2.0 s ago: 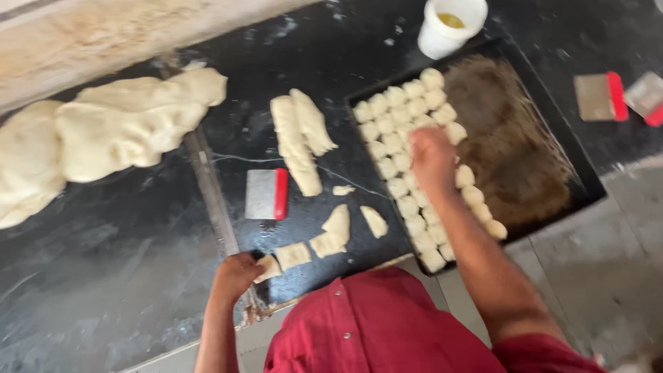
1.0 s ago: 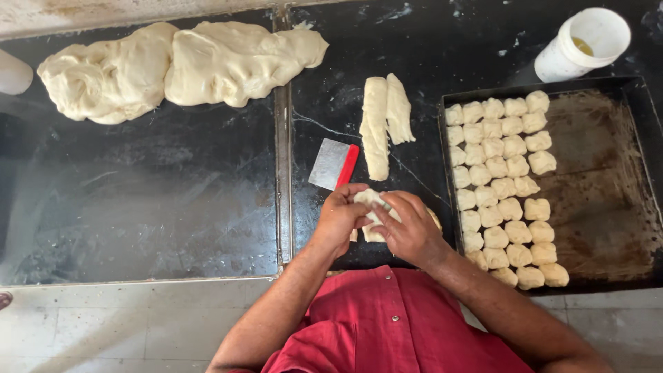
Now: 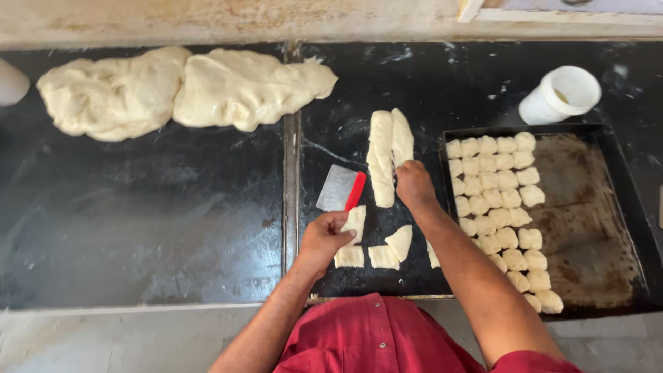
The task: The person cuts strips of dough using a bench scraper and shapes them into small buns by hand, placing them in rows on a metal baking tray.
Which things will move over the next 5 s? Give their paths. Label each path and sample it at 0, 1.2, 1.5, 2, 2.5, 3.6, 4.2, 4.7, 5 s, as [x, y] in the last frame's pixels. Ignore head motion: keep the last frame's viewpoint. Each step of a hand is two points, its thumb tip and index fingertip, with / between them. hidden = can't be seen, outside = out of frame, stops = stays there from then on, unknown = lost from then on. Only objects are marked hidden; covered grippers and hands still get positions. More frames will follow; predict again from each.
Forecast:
small dough piece: [353, 224] [396, 227] [484, 211] [542, 200] stops
small dough piece: [349, 257] [349, 257] [349, 257] [348, 241] [368, 215] [373, 227] [385, 230] [394, 225] [399, 221]
left hand: [354, 232]/[353, 215] [386, 226]/[399, 221] [361, 222]/[368, 216] [341, 242]/[327, 228] [361, 222]/[358, 208] [368, 226]/[370, 210] [384, 232]/[378, 215] [388, 231]/[389, 216] [388, 231]/[388, 213]
right hand: [404, 171]/[399, 168] [402, 231]/[412, 208] [502, 221]/[517, 204] [590, 196]/[591, 199] [404, 190]/[403, 181] [383, 224]/[390, 204] [389, 222]/[393, 217] [394, 217]/[396, 201] [400, 222]/[403, 212]

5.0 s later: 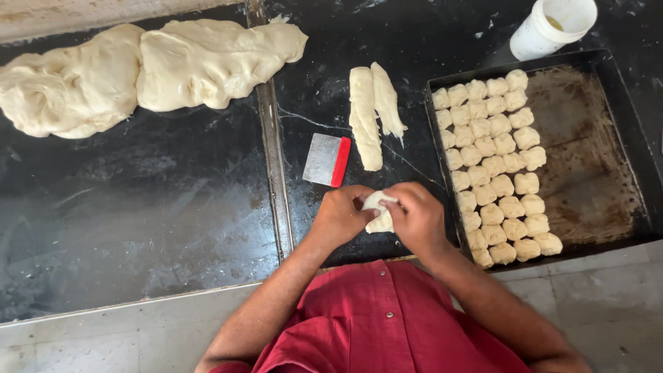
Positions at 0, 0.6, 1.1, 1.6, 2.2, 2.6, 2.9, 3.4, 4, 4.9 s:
small dough piece: [378, 202] [417, 205] [574, 180] [544, 184] stops
small dough piece: [396, 202] [396, 202] [396, 202] [396, 202] [394, 196] [365, 197] [369, 199] [359, 198] [362, 198] [353, 191]
left hand: [375, 211]/[375, 193] [382, 208]/[390, 201] [352, 202]/[355, 196] [355, 200]/[358, 196] [362, 204]/[363, 203] [364, 200]/[367, 186] [366, 207]/[364, 193] [362, 202]/[359, 190] [366, 204]/[363, 188] [348, 208]/[351, 173]
right hand: [388, 200]/[389, 190] [416, 214]/[421, 188] [581, 184]/[589, 176] [556, 171]/[561, 175] [394, 202]/[404, 182] [384, 212]/[387, 194] [382, 197]/[379, 183] [367, 211]/[370, 197] [372, 199]/[371, 183] [389, 178]/[390, 174]

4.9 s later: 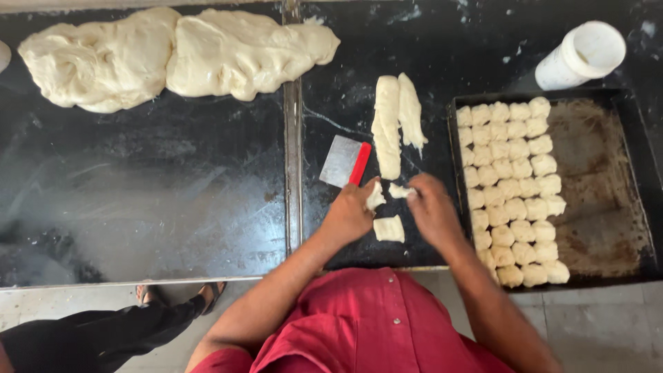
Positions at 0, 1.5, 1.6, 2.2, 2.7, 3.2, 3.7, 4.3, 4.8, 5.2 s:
small dough piece: [374, 196] outside [648, 240] [572, 231] stops
small dough piece: [388, 229] [388, 229] [388, 229] [389, 229] [378, 213] [372, 204] [388, 214] [388, 213] [397, 226] [381, 206]
left hand: [368, 212]/[375, 179] [372, 205]/[375, 199] [375, 206]/[378, 199] [381, 211]/[378, 202] [381, 216]/[380, 204] [377, 208]/[376, 197] [390, 215]/[389, 194] [401, 215]/[402, 203] [393, 225]/[398, 213] [382, 222]/[386, 191]
right hand: [413, 187]/[413, 183] outside outside [395, 230]/[401, 221] [418, 201]/[418, 191] [399, 197]/[397, 192] [395, 204]/[399, 193] [408, 212]/[400, 197] [406, 240]/[405, 233] [422, 199]/[420, 195]

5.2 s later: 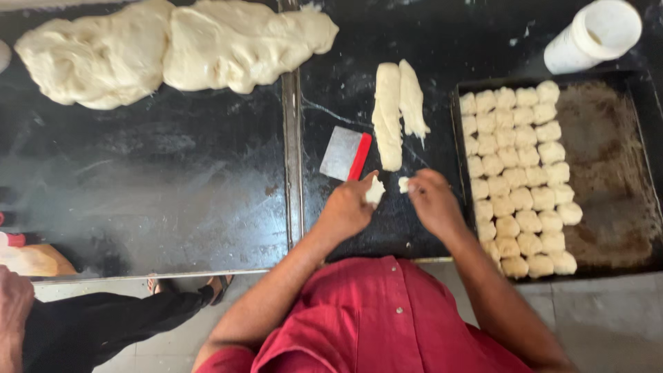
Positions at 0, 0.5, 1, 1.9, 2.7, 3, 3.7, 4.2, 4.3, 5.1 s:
small dough piece: [374, 191] [376, 197] [406, 202] [569, 224] stops
small dough piece: [445, 206] [445, 206] [445, 206] [445, 206] [362, 194] [343, 208] [367, 186] [377, 186] [371, 185] [357, 192]
left hand: [372, 206]/[374, 175] [382, 195]/[384, 183] [393, 202]/[406, 193] [404, 194]/[407, 186] [362, 190]/[362, 183] [342, 203]/[338, 199] [362, 181]/[354, 172] [377, 180]/[369, 170] [373, 171]/[368, 161] [368, 179]/[376, 168]
right hand: [411, 181]/[411, 177] [391, 205]/[388, 192] [414, 211]/[423, 188] outside/[660, 201] [409, 186]/[405, 177] [406, 135]/[401, 131] [387, 195]/[383, 176] [389, 176]/[391, 166] [385, 186]/[385, 175] [377, 199]/[378, 180]

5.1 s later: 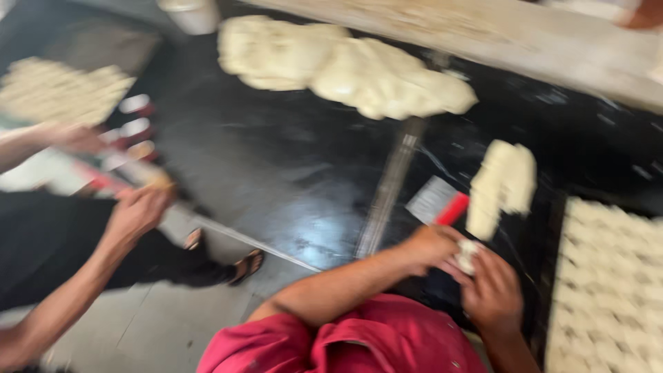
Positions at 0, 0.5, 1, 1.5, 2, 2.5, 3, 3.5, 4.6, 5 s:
long dough strip: [487, 190] [487, 190] [487, 190] [487, 190] [469, 186] [480, 201] [545, 308] [472, 278] [458, 250] [434, 243]
small dough piece: [467, 256] [516, 290] outside outside stops
left hand: [461, 250]/[471, 245] [465, 264]/[479, 260] [474, 262]/[481, 258] [451, 259]/[457, 254] [381, 243]/[382, 238] [433, 242]/[425, 221] [461, 293]/[473, 292] [422, 275]/[421, 254] [391, 250]/[396, 234] [357, 231]/[365, 224]
right hand: [466, 272]/[477, 257] [507, 299]/[525, 283] outside [612, 333]/[617, 325] [483, 151]/[496, 138] [495, 202]/[502, 191] [652, 349]/outside [506, 317]/[503, 294] [415, 282]/[407, 256] [374, 270]/[364, 244]

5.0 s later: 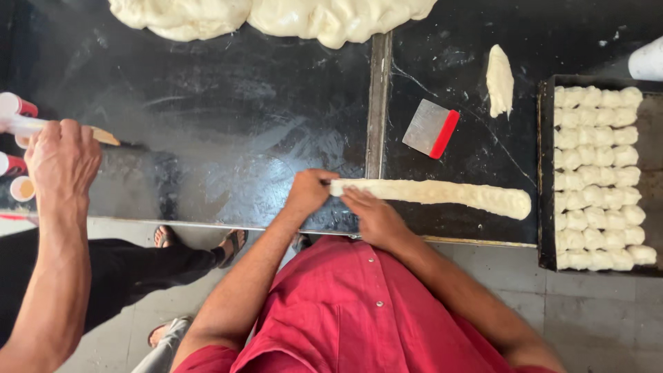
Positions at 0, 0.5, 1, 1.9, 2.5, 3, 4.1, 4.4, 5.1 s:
bench scraper with red handle: [431, 130] [421, 131] [379, 186] [475, 195] [518, 173] [427, 121] stops
short tapered dough strip: [499, 81] [499, 81] [499, 81] [499, 81] [499, 81] [497, 72] [499, 134] [508, 130] [508, 130]
small dough piece: hidden hidden hidden hidden [312, 189] [321, 190] [439, 173] [426, 168] [459, 176]
left hand: [330, 187]/[336, 176] [309, 192]/[303, 182] [315, 186]/[311, 178] [336, 182]/[331, 176] [321, 182]/[309, 170] [326, 196]/[314, 193] [437, 179]/[436, 165] [427, 172]/[425, 161] [454, 178]/[456, 160]
right hand: [361, 222]/[343, 200] [409, 125]/[453, 109] [384, 183]/[391, 158] [461, 193]/[473, 170] [493, 175]/[510, 153] [479, 111]/[497, 97] [463, 167]/[463, 165] [466, 176]/[464, 165] [480, 194]/[486, 181]

